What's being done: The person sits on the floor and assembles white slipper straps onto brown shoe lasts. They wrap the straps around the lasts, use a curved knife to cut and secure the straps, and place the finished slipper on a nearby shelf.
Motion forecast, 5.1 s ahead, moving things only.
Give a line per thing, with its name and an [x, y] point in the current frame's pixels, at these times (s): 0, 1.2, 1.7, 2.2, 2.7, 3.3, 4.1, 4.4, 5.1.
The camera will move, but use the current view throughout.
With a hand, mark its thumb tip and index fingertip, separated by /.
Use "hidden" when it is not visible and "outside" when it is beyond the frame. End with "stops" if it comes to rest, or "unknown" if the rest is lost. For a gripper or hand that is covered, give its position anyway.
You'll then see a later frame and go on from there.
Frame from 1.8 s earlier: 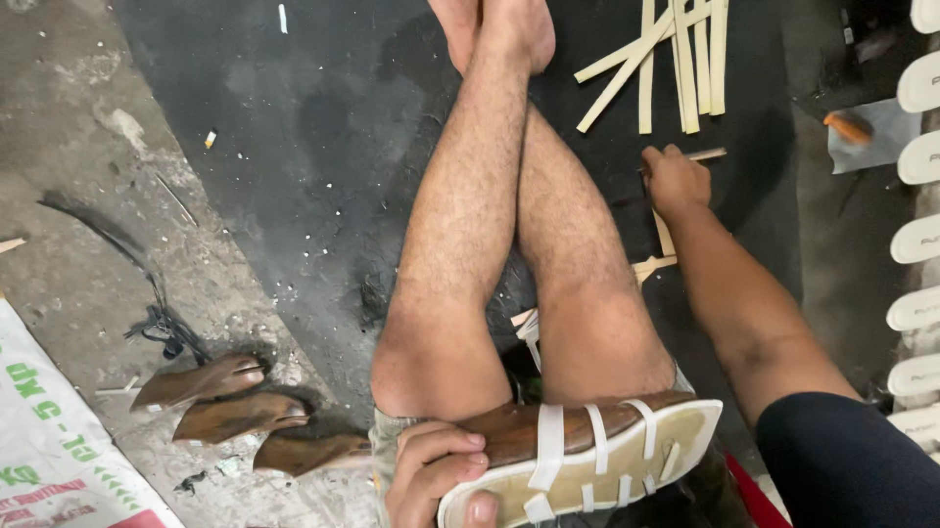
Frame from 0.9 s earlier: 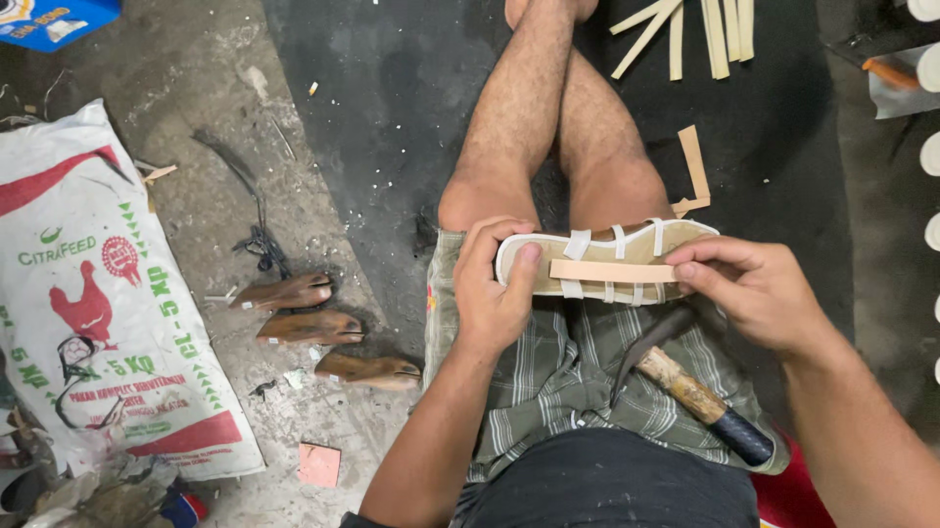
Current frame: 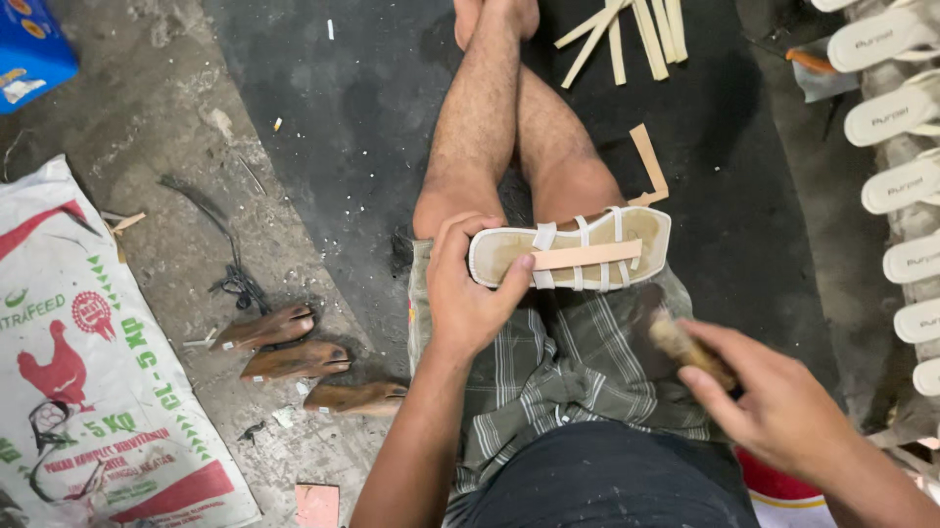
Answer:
white multi-strap slipper: [570, 248] [572, 249] [565, 244] [561, 242] [545, 296] [510, 277] [579, 265] outside outside
brown wooden shoe last: [573, 224] hidden hidden hidden [579, 286] [562, 302] [576, 356] [579, 368] [594, 339]
flat tan strip: [585, 255] [572, 255] [565, 251] [559, 244] hidden hidden hidden hidden hidden
hammer with curved head: [693, 356] [667, 310] [677, 292] [669, 374] [704, 392] stops
left hand: [524, 255]/[491, 224] [513, 254]/[482, 226] [505, 254]/[477, 226] [482, 239]/[463, 218] [474, 335]/[559, 251] [437, 330]/[509, 230] [476, 290]/[586, 257] [580, 294]/[582, 252] [581, 262]/[583, 227]
right hand: [686, 382]/[685, 330] [638, 309]/[615, 320] [680, 297]/[648, 321] [656, 382]/[663, 372] [622, 396]/[673, 324] [606, 389]/[630, 314] [645, 428]/[643, 363] outside outside

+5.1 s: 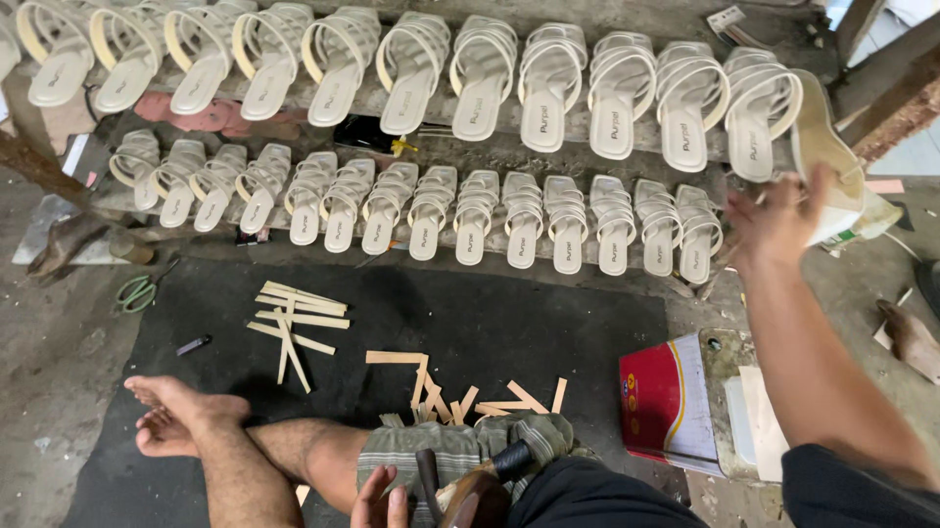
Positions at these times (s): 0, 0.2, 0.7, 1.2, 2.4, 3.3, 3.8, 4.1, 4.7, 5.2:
brown wooden shoe last: [473, 499] [475, 502] outside outside outside outside outside outside outside outside
white slipper sole with toe strap: [825, 154] [868, 126] outside outside outside outside outside outside outside outside
left hand: [396, 480]/[374, 460] [400, 480]/[375, 461] outside/[257, 507] outside outside/[386, 496] outside/[393, 512] outside outside outside outside
right hand: [790, 180]/[818, 166] [817, 208]/[870, 178] outside [430, 508]/[397, 481] [339, 453]/[325, 450] [352, 476]/[342, 478] [356, 483]/[343, 483] [350, 492]/[337, 492] [346, 484]/[335, 481] [366, 440]/[360, 441]

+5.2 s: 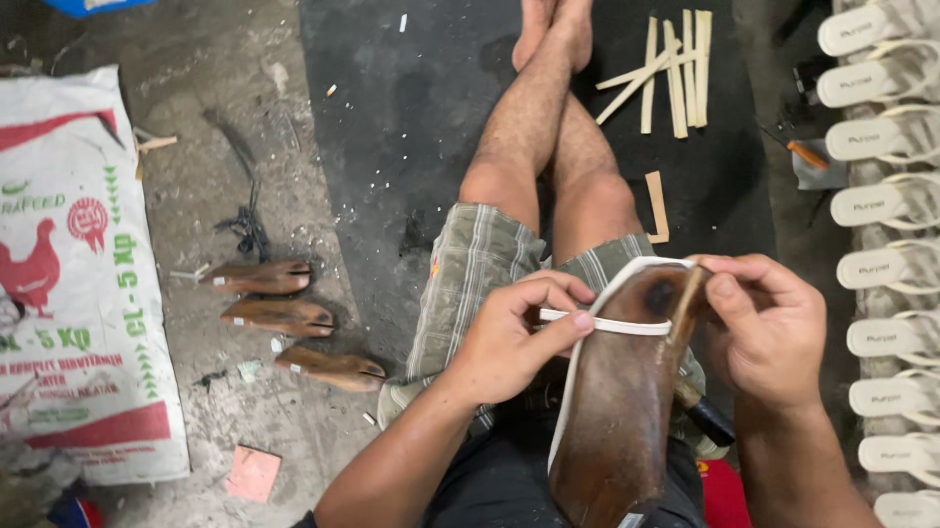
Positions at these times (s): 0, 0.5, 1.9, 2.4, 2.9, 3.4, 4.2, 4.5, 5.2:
brown wooden shoe last: [620, 396] [625, 403] [633, 388] [567, 279] [573, 278] [599, 364] [664, 405] [717, 414] [746, 448]
white slipper sole with toe strap: [571, 374] [575, 378] [587, 354] [576, 216] [577, 217] [588, 253] [612, 367] [674, 365] [704, 389]
wide white strap: [636, 84] [636, 84] [636, 84] [636, 84] [610, 182] [687, 262] [664, 443] [724, 434] [757, 475]
left hand: [585, 322]/[577, 327] [594, 315]/[589, 317] [624, 307]/[661, 302] [561, 270]/[556, 253] [573, 276]/[565, 254] [598, 308]/[594, 282] [620, 443]/[589, 345] [596, 404]/[612, 418] [609, 431]/[619, 441]
right hand: [719, 279]/[710, 270] [733, 277]/[720, 271] [740, 300]/[726, 284] [599, 100]/[606, 102] [601, 198]/[611, 207] [748, 329]/[746, 307] [724, 451]/[708, 439] [793, 434]/[758, 394] [790, 426]/[748, 407]

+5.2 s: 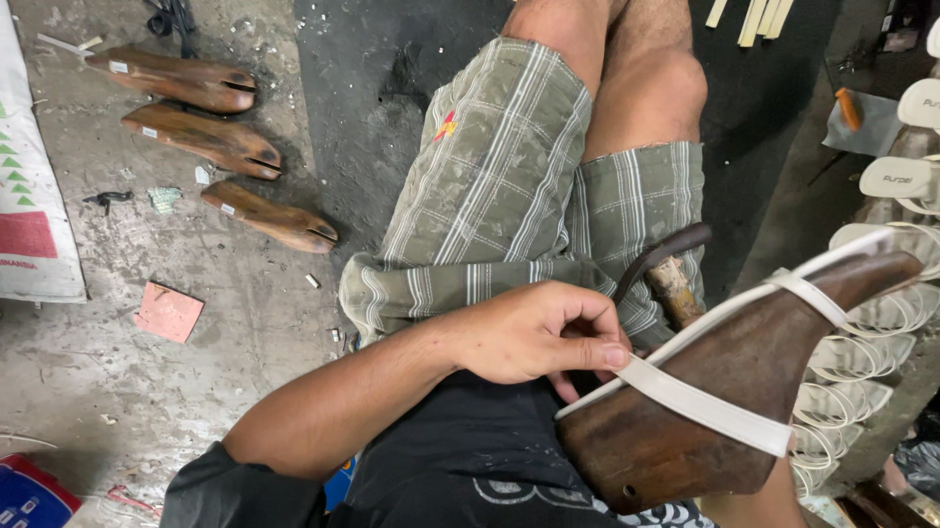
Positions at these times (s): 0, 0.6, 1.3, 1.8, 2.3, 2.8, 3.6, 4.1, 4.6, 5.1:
brown wooden shoe last: [720, 389] [653, 325] [506, 314] [519, 291] [531, 269] [463, 240] [450, 215] [541, 198] [548, 193] [548, 193]
white slipper sole with toe strap: [698, 326] [630, 243] [584, 274] [571, 436] [634, 232] [536, 200] [526, 124] [620, 79] [756, 18] [756, 18]
wide white strap: [705, 408] [621, 382] [505, 370] [520, 349] [537, 327] hidden hidden [537, 248] [532, 221] [532, 221]
small bunch of narrow white straps: hidden hidden hidden hidden hidden hidden [622, 124] [677, 98] outside outside
left hand: [613, 356]/[611, 364] [595, 368]/[615, 271] [480, 379]/[510, 257] [568, 386]/[587, 392] [531, 235]/[533, 201] [428, 215]/[452, 201] [450, 217]/[447, 180] [582, 198]/[544, 132] [719, 75]/[721, 55] outside
right hand: [747, 371]/[711, 346] [667, 403]/[681, 393] [588, 360]/[569, 355] [554, 475]/[508, 390] [739, 174]/[729, 173] [582, 97]/[584, 102] [620, 99]/[645, 97] [735, 67]/[733, 67] [739, 46]/[744, 34] [648, 48]/[651, 18]

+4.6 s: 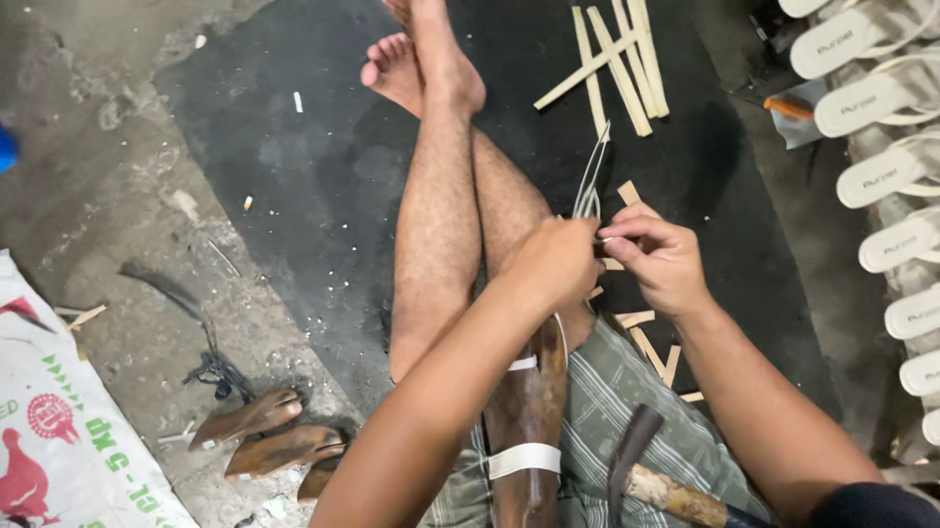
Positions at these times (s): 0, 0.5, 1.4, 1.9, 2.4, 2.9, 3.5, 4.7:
brown wooden shoe last: [526, 425] [526, 425] [551, 424] [593, 515] outside outside outside outside
white slipper sole with toe strap: [562, 340] [562, 340] [514, 350] [545, 413] outside [631, 510] [652, 526] outside
wide white strap: [524, 459] [524, 459] [572, 416] outside outside outside outside outside
narrow white strap: hidden hidden [536, 272] [563, 448] outside outside outside outside
small bunch of narrow white straps: [590, 183] [573, 157] hidden hidden hidden hidden hidden hidden
left hand: [600, 259]/[594, 235] [594, 174]/[593, 174] [568, 417]/[491, 364] outside/[556, 438] outside/[608, 527] outside/[576, 490] outside/[550, 478] outside/[589, 521]
right hand: [598, 236]/[596, 224] [539, 245]/[527, 222] [582, 306]/[567, 302] [660, 464]/[635, 432] outside [702, 514]/[695, 489] outside/[670, 520] outside/[662, 524]

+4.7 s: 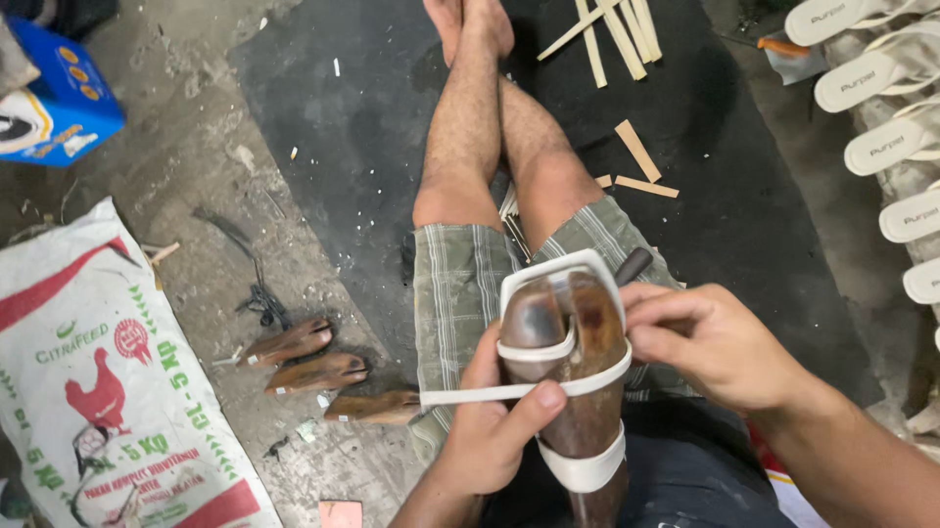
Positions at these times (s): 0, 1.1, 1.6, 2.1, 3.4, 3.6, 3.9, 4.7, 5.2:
brown wooden shoe last: [573, 396] [648, 375] [666, 393] [701, 422] [513, 264] stops
white slipper sole with toe strap: [587, 267] [595, 346] [617, 363] [654, 385] [495, 188] stops
wide white strap: [585, 469] [642, 415] [651, 435] [666, 475] [507, 275] stops
narrow white strap: [566, 389] [630, 335] [660, 356] [695, 412] [503, 233] stops
small bunch of narrow white straps: hidden hidden hidden hidden hidden [639, 64] [570, 24] [633, 227] [572, 297]
large bunch of white straps: hidden hidden hidden hidden [604, 74] [598, 25] [512, 4] [301, 231] [370, 225]
long white strap: hidden hidden hidden hidden hidden hidden hidden [531, 101] [487, 133]
left hand: [558, 388]/[542, 314] [567, 337]/[572, 346] [605, 348]/[616, 341] [665, 363]/[718, 315] [500, 238]/[461, 220] [562, 81]/[526, 49] [528, 26]/[535, 28] [314, 212]/[315, 215] [509, 283]/[509, 263]
right hand: [634, 344]/[614, 338] [699, 203]/[667, 229] [779, 232]/[715, 253] [819, 267]/[746, 270] [613, 82]/[612, 76] [646, 59]/[641, 56] [558, 97]/[571, 52] [613, 212]/[595, 209] [603, 257]/[583, 236]

